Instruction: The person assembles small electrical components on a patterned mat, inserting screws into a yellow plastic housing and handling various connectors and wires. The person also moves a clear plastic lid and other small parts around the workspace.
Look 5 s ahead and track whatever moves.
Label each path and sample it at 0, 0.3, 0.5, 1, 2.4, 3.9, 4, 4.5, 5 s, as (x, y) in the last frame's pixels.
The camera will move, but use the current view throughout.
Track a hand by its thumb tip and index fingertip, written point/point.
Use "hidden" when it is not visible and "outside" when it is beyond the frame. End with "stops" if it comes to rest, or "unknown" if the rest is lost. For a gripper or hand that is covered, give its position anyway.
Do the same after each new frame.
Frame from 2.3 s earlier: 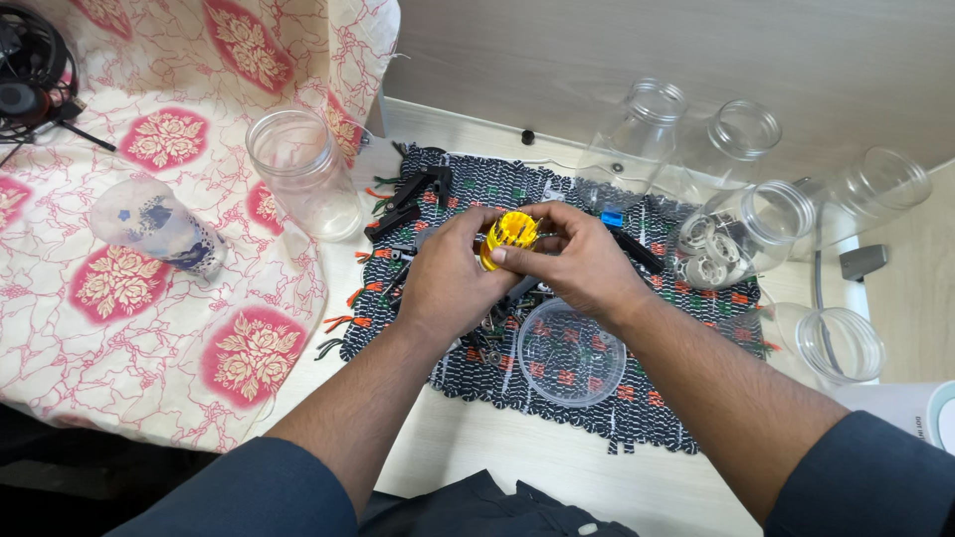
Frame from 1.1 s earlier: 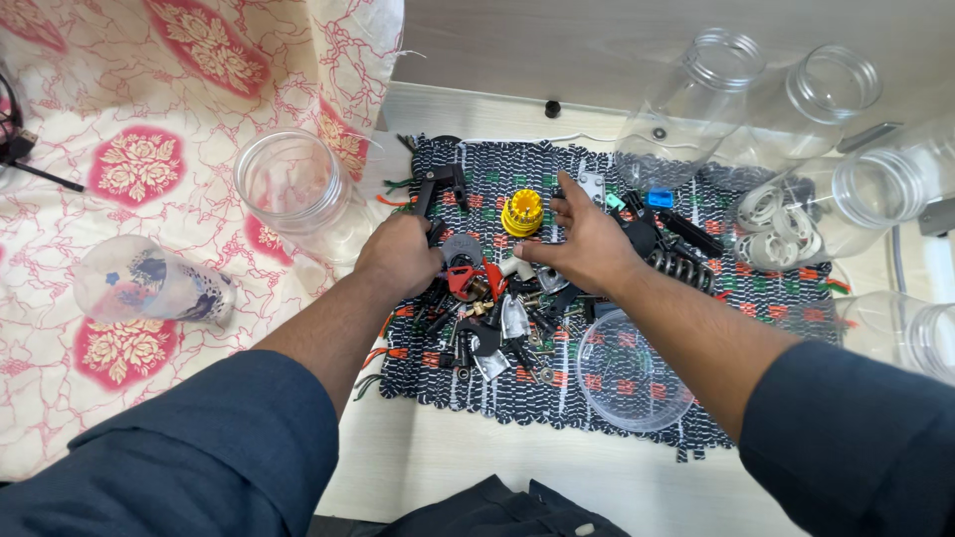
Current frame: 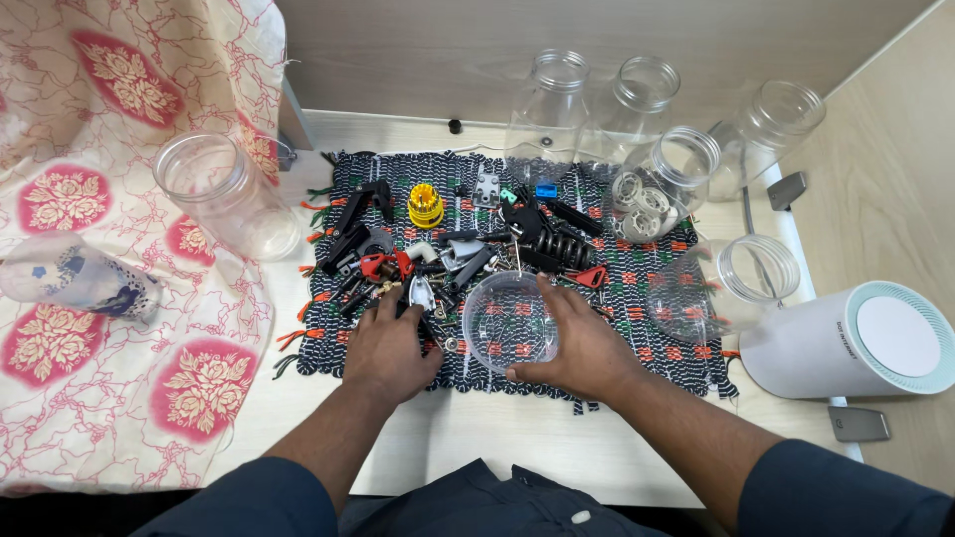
yellow plastic bit holder: (425, 206) (425, 206) (425, 206) (425, 206) (418, 193) (670, 277) (672, 279) (667, 286) (661, 280)
round clear plastic lid: (512, 321) (508, 322) (507, 320) (511, 309) (499, 294) (540, 295) stops
empty clear plastic jar: (724, 286) (724, 286) (724, 286) (724, 286) (724, 286) (795, 221) (795, 214) (781, 213) (781, 213)
left hand: (434, 355)/(416, 308) (422, 373)/(418, 309) (417, 370)/(420, 311) (424, 364)/(421, 309) (420, 214)/(397, 183) (677, 309)/(657, 269) (678, 308)/(660, 268) (673, 316)/(655, 265) (566, 255)/(552, 204)
right hand: (510, 380)/(546, 274) (508, 378)/(551, 274) (504, 376)/(549, 272) (510, 360)/(556, 262) (491, 348)/(546, 254) (723, 241)/(798, 262) (725, 243)/(793, 263) (711, 308)/(751, 295) (639, 342)/(648, 328)

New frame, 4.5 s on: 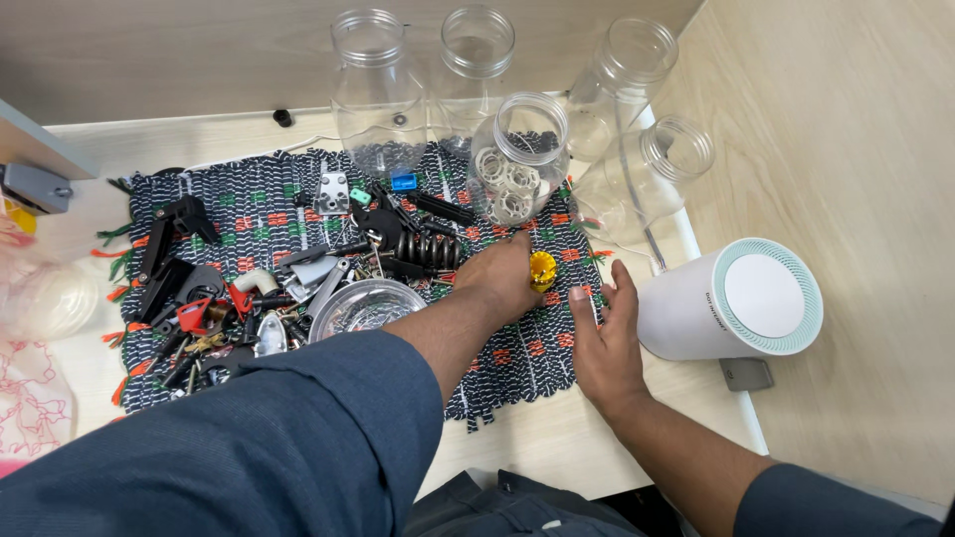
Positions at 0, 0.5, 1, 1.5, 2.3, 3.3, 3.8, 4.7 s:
round clear plastic lid: (367, 319) (367, 319) (359, 338) (359, 330) (348, 322) (350, 325) (352, 323) (383, 337)
left hand: (544, 306)/(522, 253) (410, 268)/(387, 212) (256, 374)/(228, 320) (255, 375)/(224, 318) (304, 235)/(310, 225) (315, 257)/(311, 255) (346, 329)/(339, 321) (336, 334)/(357, 277)
right hand: (577, 293)/(618, 267) (513, 341)/(526, 321) (363, 415)/(364, 284) (361, 375)/(357, 280) (351, 373)/(347, 279) (334, 380)/(345, 279) (345, 363)/(375, 271) (371, 377)/(408, 278)

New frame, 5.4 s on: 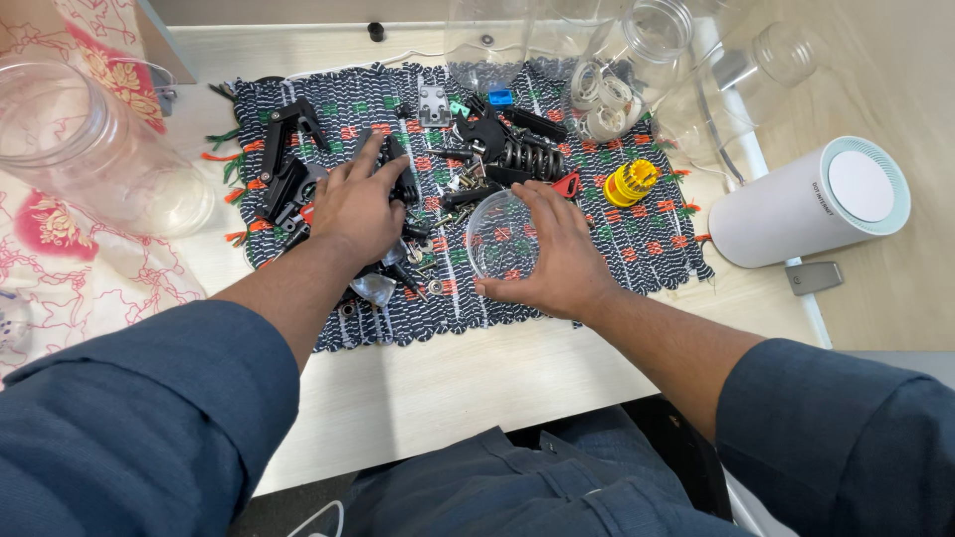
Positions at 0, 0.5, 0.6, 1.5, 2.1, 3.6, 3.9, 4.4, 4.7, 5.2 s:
dark grey plastic bar: (403, 169) (406, 164) (405, 165) (386, 155) (387, 141) (356, 122) stops
left hand: (397, 210)/(406, 156) (375, 218)/(423, 163) (395, 207)/(419, 176) (391, 201)/(397, 183) (393, 199)/(398, 201) (489, 187)/(488, 186) (426, 183)/(429, 182) (412, 160)/(410, 147) (410, 165)/(408, 155) (401, 174)/(406, 168)
right hand: (480, 291)/(521, 185) (481, 291)/(528, 186) (483, 292)/(529, 186) (483, 290)/(533, 187) (478, 287)/(534, 186) (502, 175)/(495, 176) (523, 218)/(523, 220) (539, 253)/(544, 250) (517, 250)/(526, 247) (522, 232)/(526, 232)

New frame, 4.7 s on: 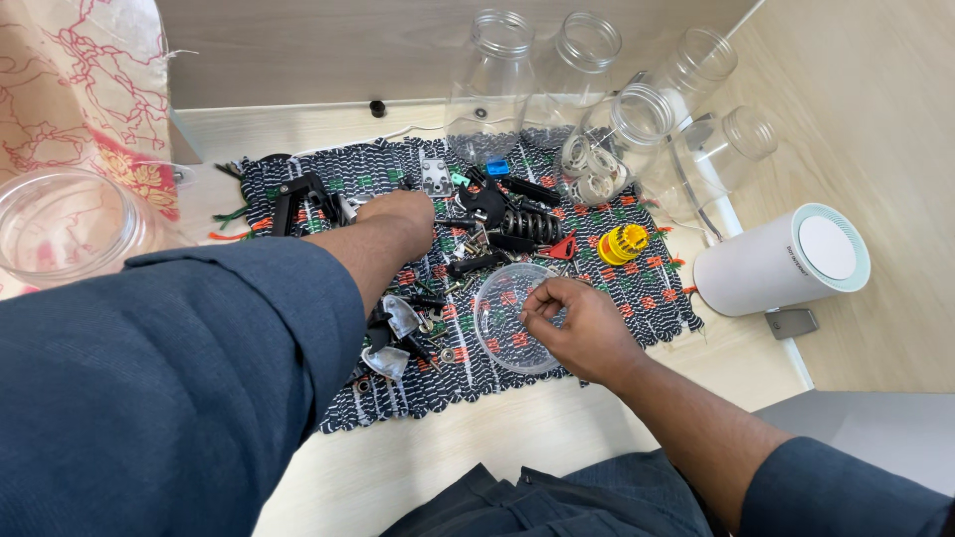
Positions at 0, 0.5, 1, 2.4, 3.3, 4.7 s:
left hand: (415, 238)/(412, 228) (406, 247)/(411, 240) (406, 242)/(414, 213) (510, 292)/(499, 262) (361, 329)/(343, 308) (440, 251)/(427, 251)
right hand: (522, 317)/(530, 313) (525, 299)/(529, 298) (529, 315)/(536, 296) (516, 281)/(514, 287) (539, 279)/(532, 285) (512, 277)/(510, 280)

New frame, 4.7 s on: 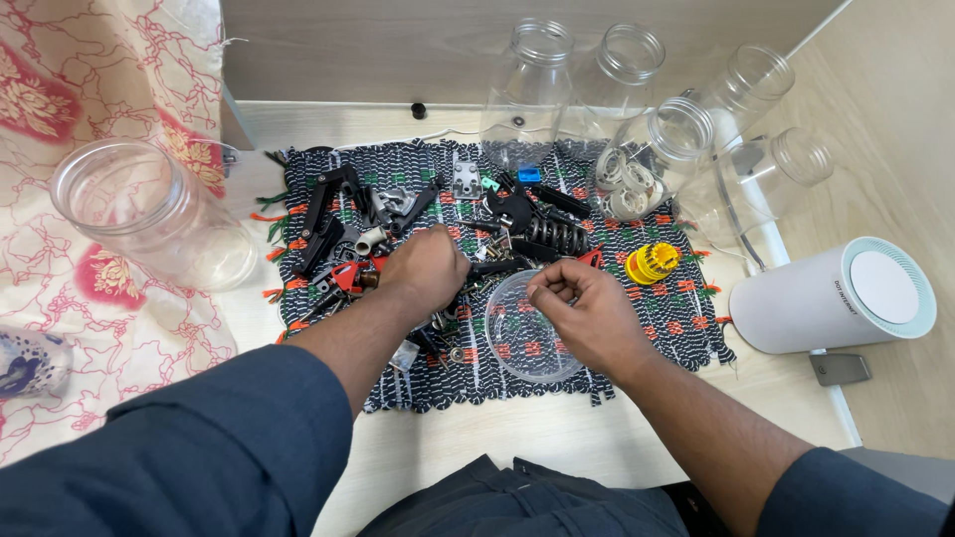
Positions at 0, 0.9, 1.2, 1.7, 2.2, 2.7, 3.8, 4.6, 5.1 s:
left hand: (463, 259)/(450, 257) (532, 308)/(522, 285) (513, 309)/(502, 291) (433, 281)/(427, 272) (438, 261)/(433, 244) (453, 260)/(431, 251) (524, 257)/(524, 280) (537, 276)/(534, 270) (520, 283)/(525, 273)
right hand: (532, 293)/(530, 296) (548, 292)/(543, 296) (573, 296)/(566, 300) (548, 319)/(552, 309) (551, 307)/(551, 296) (552, 294)/(551, 280) (537, 263)/(527, 263) (565, 288)/(564, 279) (584, 301)/(589, 285)

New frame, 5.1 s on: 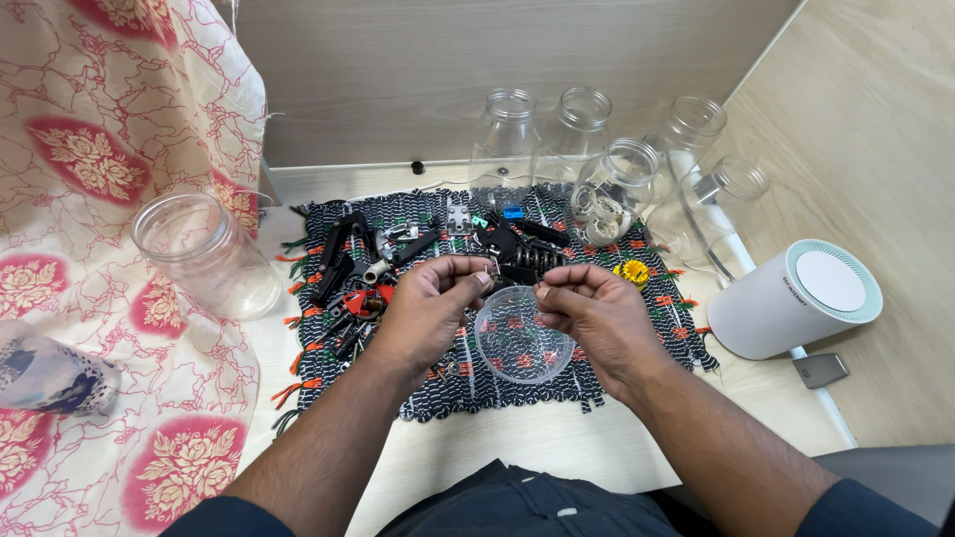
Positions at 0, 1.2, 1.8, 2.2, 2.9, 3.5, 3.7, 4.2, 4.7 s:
left hand: (487, 277)/(493, 271) (501, 306)/(508, 306) (446, 319)/(445, 320) (425, 298)/(433, 291) (412, 300)/(422, 293) (440, 269)/(437, 263) (481, 279)/(478, 273) (509, 287)/(500, 267) (474, 291)/(469, 282)
right hand: (544, 291)/(548, 279) (519, 316)/(522, 316) (536, 336)/(540, 334) (521, 341)/(524, 339) (524, 326)/(527, 325) (538, 301)/(535, 306) (533, 287)/(525, 290) (528, 285)/(518, 285) (564, 281)/(560, 286)

